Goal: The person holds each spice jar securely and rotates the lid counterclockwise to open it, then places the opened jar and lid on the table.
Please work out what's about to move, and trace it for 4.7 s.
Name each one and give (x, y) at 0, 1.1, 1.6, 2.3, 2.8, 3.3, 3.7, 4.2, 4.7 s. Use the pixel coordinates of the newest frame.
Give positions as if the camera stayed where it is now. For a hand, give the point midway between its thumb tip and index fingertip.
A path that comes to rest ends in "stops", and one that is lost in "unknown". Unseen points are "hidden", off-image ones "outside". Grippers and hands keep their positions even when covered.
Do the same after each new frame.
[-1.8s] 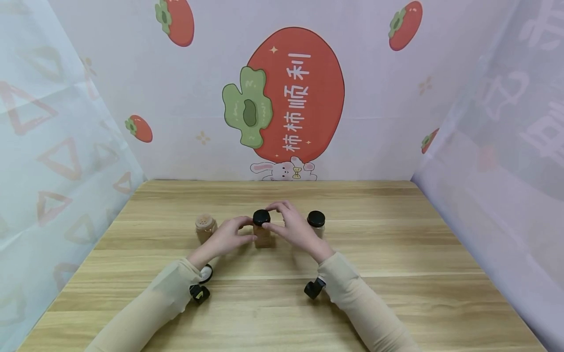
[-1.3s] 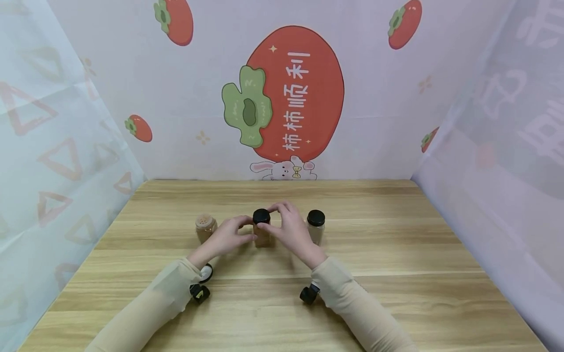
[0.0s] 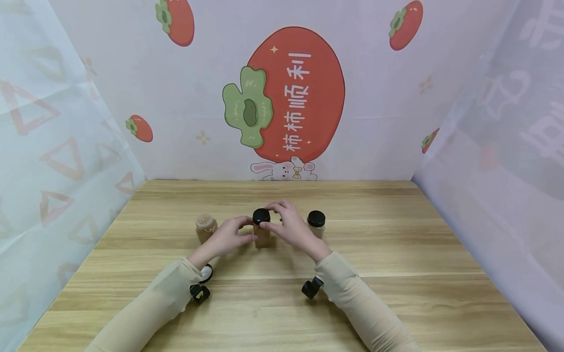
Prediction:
black jar lid with white liner: (261, 216) (266, 207) (266, 208) (268, 207) (268, 207) (269, 207) (271, 208) (273, 211) (274, 214)
right hand: (261, 218) (266, 210) (267, 211) (269, 210) (269, 211) (270, 210) (270, 211) (273, 212) (274, 216)

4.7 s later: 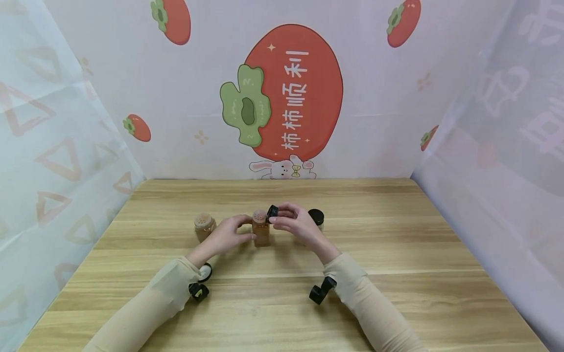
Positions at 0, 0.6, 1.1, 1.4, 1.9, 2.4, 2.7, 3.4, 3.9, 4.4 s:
black jar lid with white liner: (272, 213) (272, 219) (272, 230) (271, 237) (268, 245) (266, 250) (264, 253) (261, 261) (259, 265) (259, 266)
right hand: (272, 215) (270, 221) (270, 232) (269, 239) (267, 248) (264, 253) (262, 257) (259, 264) (258, 268) (259, 269)

